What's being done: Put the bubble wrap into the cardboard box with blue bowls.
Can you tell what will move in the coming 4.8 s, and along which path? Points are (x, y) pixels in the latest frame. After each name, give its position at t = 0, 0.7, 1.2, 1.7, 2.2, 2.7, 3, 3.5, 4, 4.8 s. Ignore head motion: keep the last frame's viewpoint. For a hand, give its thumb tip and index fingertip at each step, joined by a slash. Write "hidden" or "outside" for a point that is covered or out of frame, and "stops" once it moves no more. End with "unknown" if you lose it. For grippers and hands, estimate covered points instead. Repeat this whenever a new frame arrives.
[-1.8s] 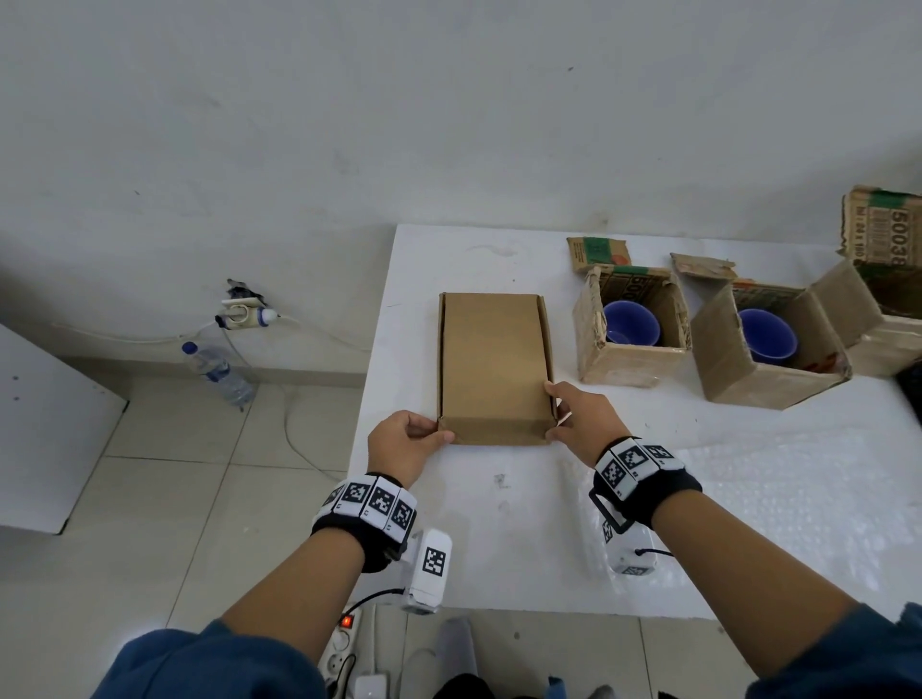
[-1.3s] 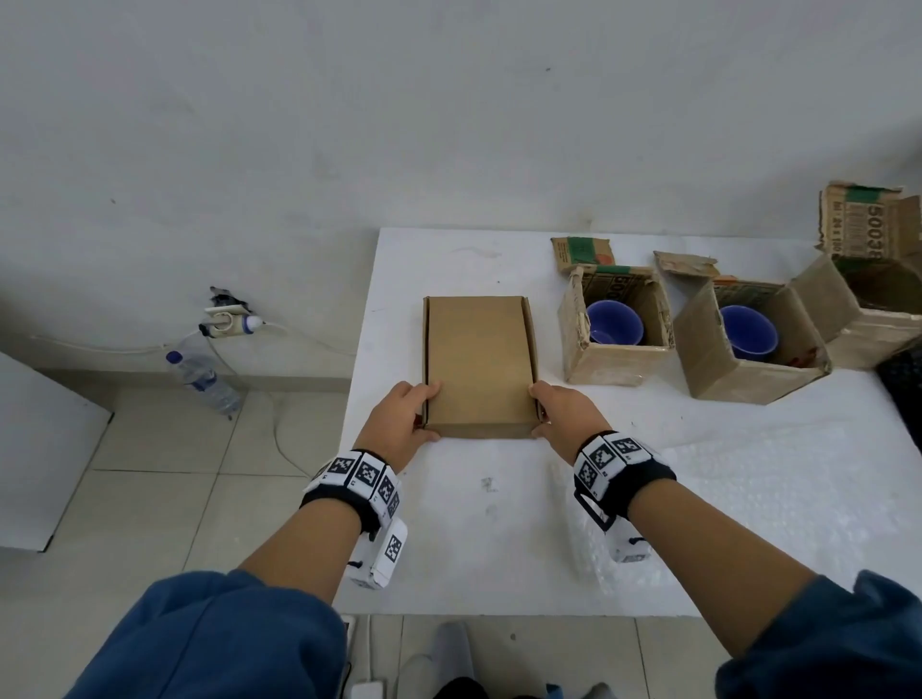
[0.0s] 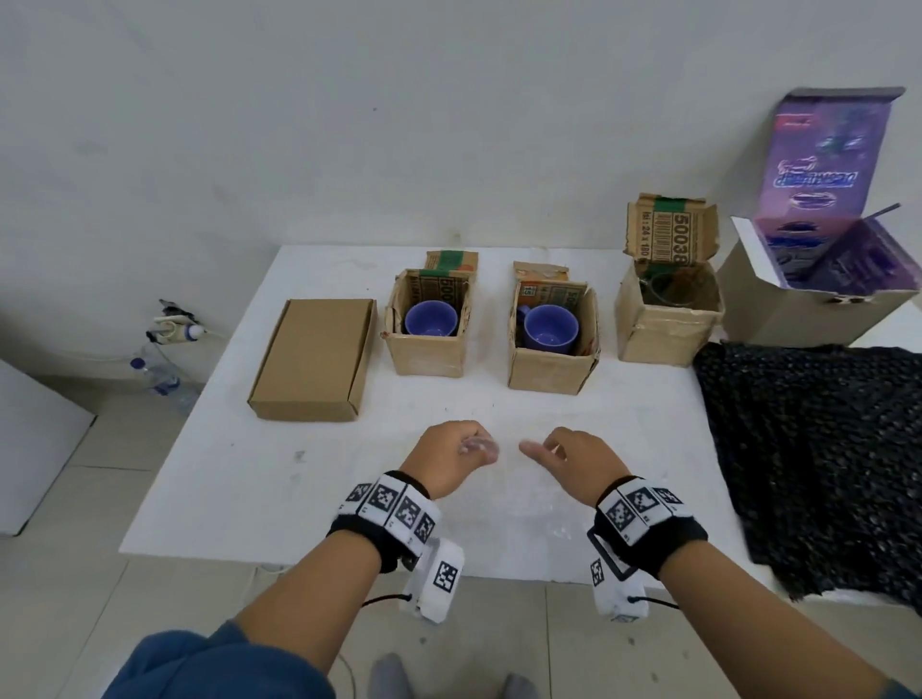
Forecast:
clear bubble wrap sheet: (516, 497) (432, 342) (400, 316) (392, 325) (401, 332) stops
clear bubble wrap sheet: hidden hidden (504, 499) (504, 499) (504, 499) (504, 499) (504, 499) (518, 476) (471, 354) (453, 317)
left hand: (495, 452)/(494, 450) (431, 328)/(410, 310) (393, 322)/(396, 300) (394, 327)/(392, 305) (394, 320)/(393, 306) (445, 410)/(434, 399) (507, 482)/(463, 451) (495, 426)/(485, 424) (455, 325)/(453, 319) (426, 300)/(433, 296)
right hand: (521, 445)/(546, 455) (437, 339)/(440, 306) (414, 312)/(412, 306) (409, 326)/(405, 328) (415, 347)/(418, 353) (513, 396)/(510, 392) (544, 476)/(560, 461) (527, 432)/(541, 420) (467, 325)/(486, 317) (464, 303)/(469, 295)

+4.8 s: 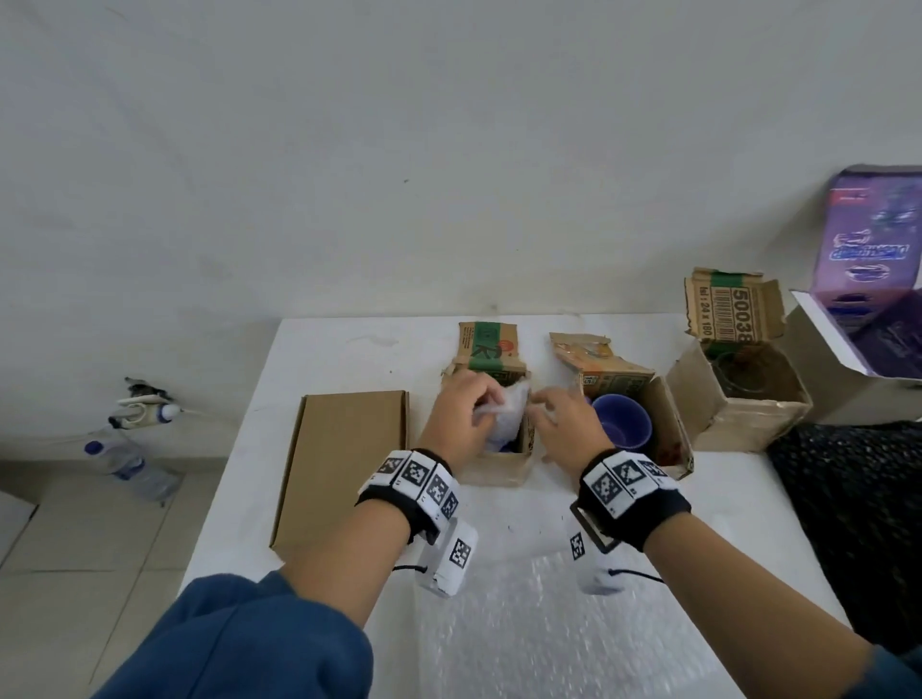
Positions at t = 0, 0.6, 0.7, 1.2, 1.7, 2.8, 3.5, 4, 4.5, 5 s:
clear bubble wrap sheet: (507, 414) (519, 442) (520, 441) (519, 442) (520, 442) (543, 461) stops
clear bubble wrap sheet: (562, 627) (562, 627) (562, 627) (562, 627) (562, 627) (635, 571) (700, 519) (581, 459) (484, 382) (471, 383)
left hand: (488, 407)/(498, 405) (516, 445)/(515, 448) (515, 441)/(517, 435) (495, 464)/(515, 446) (505, 478)/(512, 442) (631, 572)/(622, 552) (688, 521)/(653, 495) (579, 448)/(565, 418) (474, 386)/(471, 369) (453, 390)/(455, 375)
right hand: (529, 406)/(530, 394) (517, 425)/(527, 383) (516, 422)/(527, 382) (518, 419)/(528, 385) (549, 457)/(549, 429) (669, 573)/(659, 535) (725, 508)/(757, 460) (587, 451)/(600, 407) (481, 375)/(487, 347) (486, 386)/(473, 364)

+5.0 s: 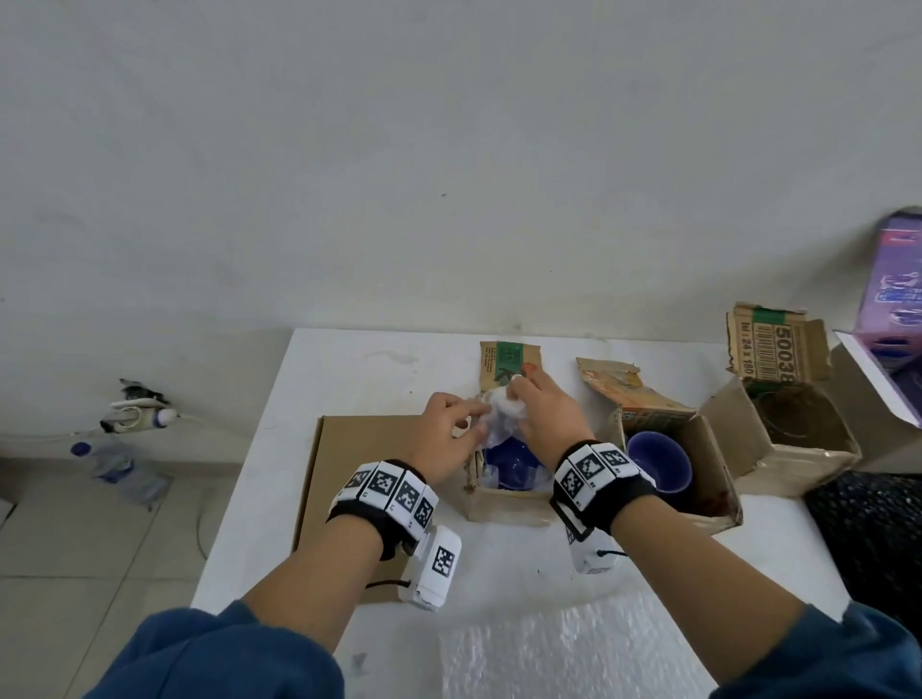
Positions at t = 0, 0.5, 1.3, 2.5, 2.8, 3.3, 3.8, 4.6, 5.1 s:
clear bubble wrap sheet: (503, 414) (496, 432) (496, 443) (513, 428) stops
clear bubble wrap sheet: (576, 656) (576, 656) (576, 656) (576, 656) (576, 656) (658, 525) (606, 455) (528, 414) (512, 419)
left hand: (485, 422)/(486, 404) (487, 438)/(477, 402) (483, 439)/(477, 402) (607, 681)/(537, 642) (608, 652)/(588, 635) (758, 583)/(748, 558) (657, 481)/(632, 450) (543, 395)/(539, 380) (492, 407)/(499, 376)
right hand: (520, 419)/(507, 394) (510, 424)/(492, 415) (499, 435)/(490, 434) (708, 666)/(702, 614) (716, 665)/(707, 615) (803, 589)/(757, 544) (669, 493)/(660, 444) (574, 414)/(558, 392) (547, 462)/(536, 426)

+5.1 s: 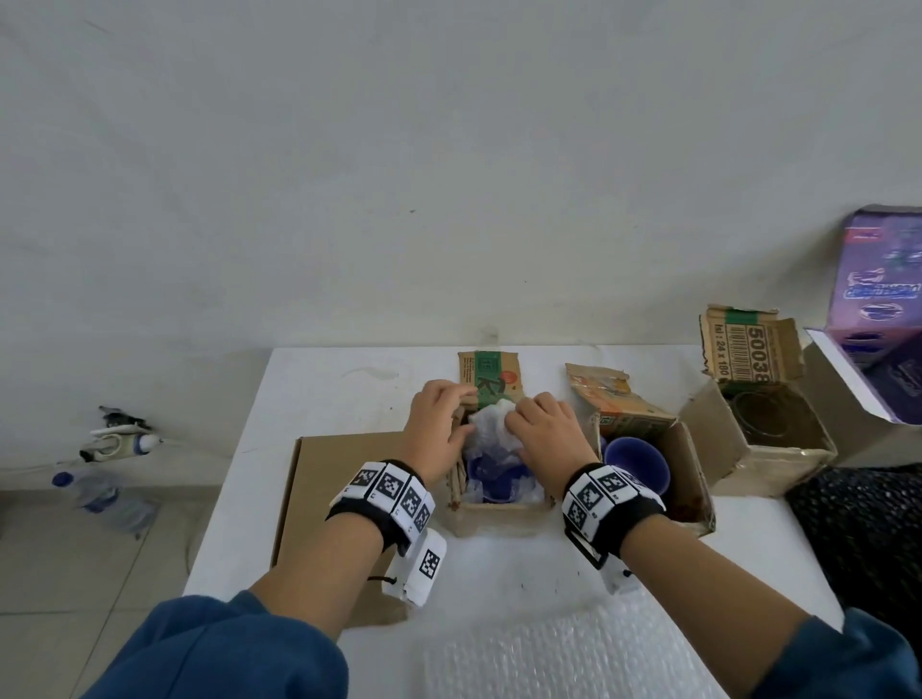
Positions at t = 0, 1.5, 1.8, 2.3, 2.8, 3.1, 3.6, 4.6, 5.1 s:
clear bubble wrap sheet: (494, 431) (501, 435) (495, 438) (501, 441) (515, 442) stops
clear bubble wrap sheet: (565, 654) (565, 654) (565, 654) (565, 654) (565, 654) (565, 654) (619, 633) (694, 592) (707, 562)
left hand: (469, 421)/(475, 389) (464, 424)/(471, 397) (465, 425)/(472, 398) (466, 426)/(455, 394) (476, 623)/(447, 604) (493, 698)/(402, 675) (629, 613)/(577, 583) (703, 623)/(634, 576) (778, 631)/(771, 599)
right hand: (526, 474)/(514, 438) (505, 434)/(514, 430) (514, 440)/(500, 431) (520, 436)/(509, 427) (655, 599)/(640, 586) (691, 683)/(679, 634) (729, 649)/(726, 667) (793, 670)/(820, 646) (821, 606)/(848, 565)

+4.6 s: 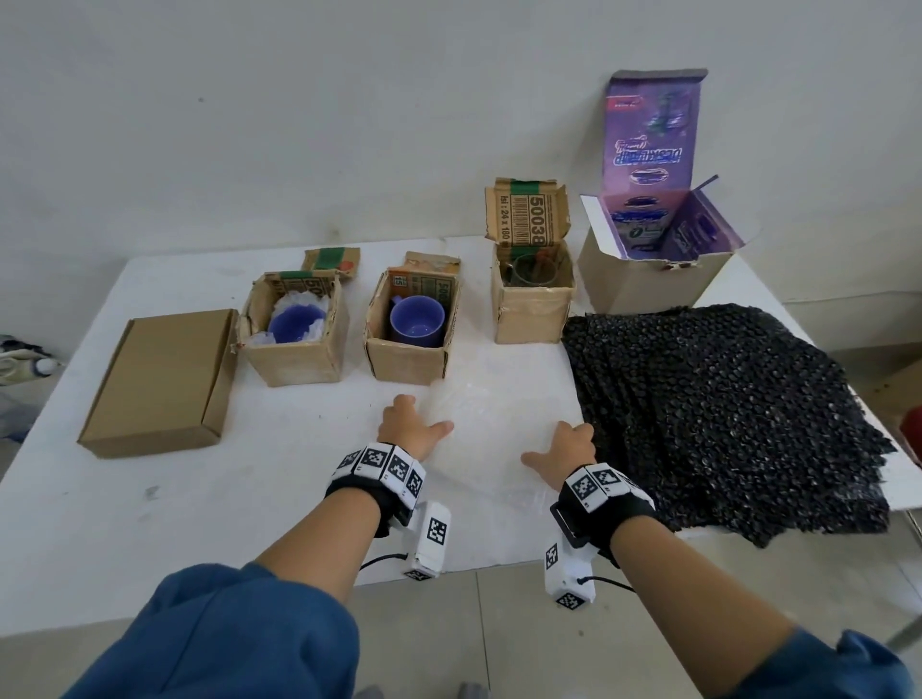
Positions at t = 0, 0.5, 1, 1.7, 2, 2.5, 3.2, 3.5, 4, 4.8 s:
clear bubble wrap sheet: (493, 425) (470, 384) (340, 290) (315, 309) (320, 313) (316, 315) (322, 322) (322, 327) stops
left hand: (451, 423)/(413, 401) (443, 389)/(445, 371) (292, 289)/(295, 271) (272, 290)/(241, 263) (264, 283)/(265, 273) (263, 286)/(277, 282) (267, 325)/(281, 287) (272, 338)/(280, 295) (265, 329)/(286, 293) (264, 330)/(289, 294)
right hand: (524, 453)/(557, 439) (507, 384)/(548, 361) (357, 267)/(382, 268) (314, 282)/(351, 264) (308, 321)/(323, 299) (300, 289)/(320, 264) (314, 321)/(313, 288) (324, 323)/(321, 299) (328, 330)/(316, 288) (316, 334)/(308, 289)

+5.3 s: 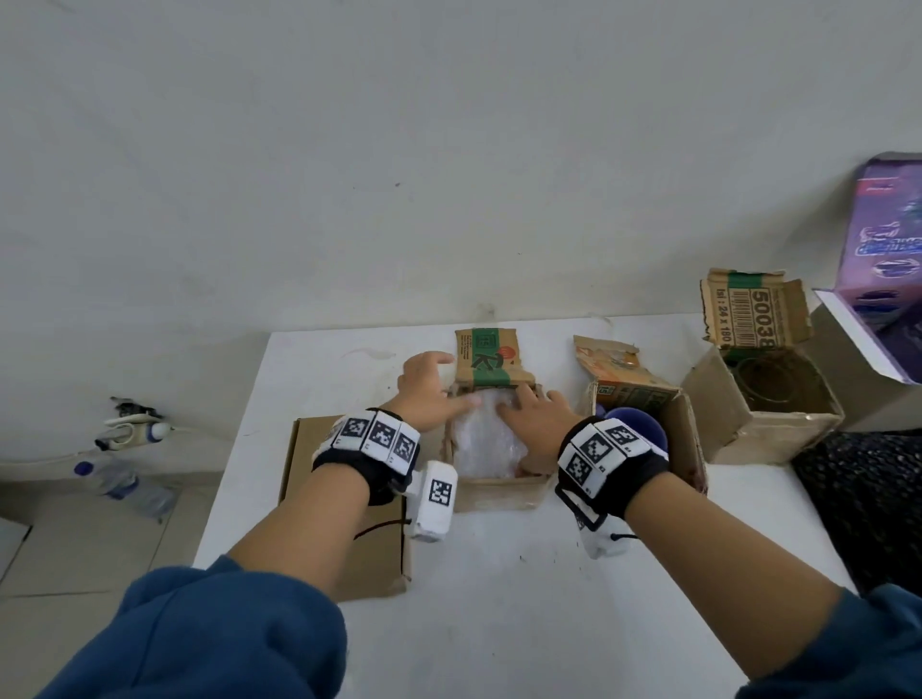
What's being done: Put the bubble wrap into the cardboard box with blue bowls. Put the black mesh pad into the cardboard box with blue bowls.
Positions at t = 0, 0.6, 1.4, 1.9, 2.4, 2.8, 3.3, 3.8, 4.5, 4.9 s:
small cardboard box with green-taped flap: (493, 448) (495, 434) (504, 471) (495, 472) (491, 434) (489, 407) (486, 396) (482, 390) (481, 400) (486, 449)
left hand: (480, 395)/(452, 357) (453, 353)/(451, 349) (434, 422)/(453, 405) (468, 466)/(451, 432) (469, 406)/(456, 388) (464, 364)/(454, 351) (477, 377)/(454, 343) (472, 367)/(450, 338) (480, 409)/(450, 357) (480, 490)/(455, 439)
right hand: (515, 461)/(501, 404) (492, 461)/(492, 402) (539, 426)/(539, 411) (526, 469)/(542, 432) (520, 412)/(543, 403) (491, 458)/(506, 481) (492, 438)/(502, 451) (487, 421)/(527, 387) (495, 461)/(523, 384) (507, 496)/(511, 419)

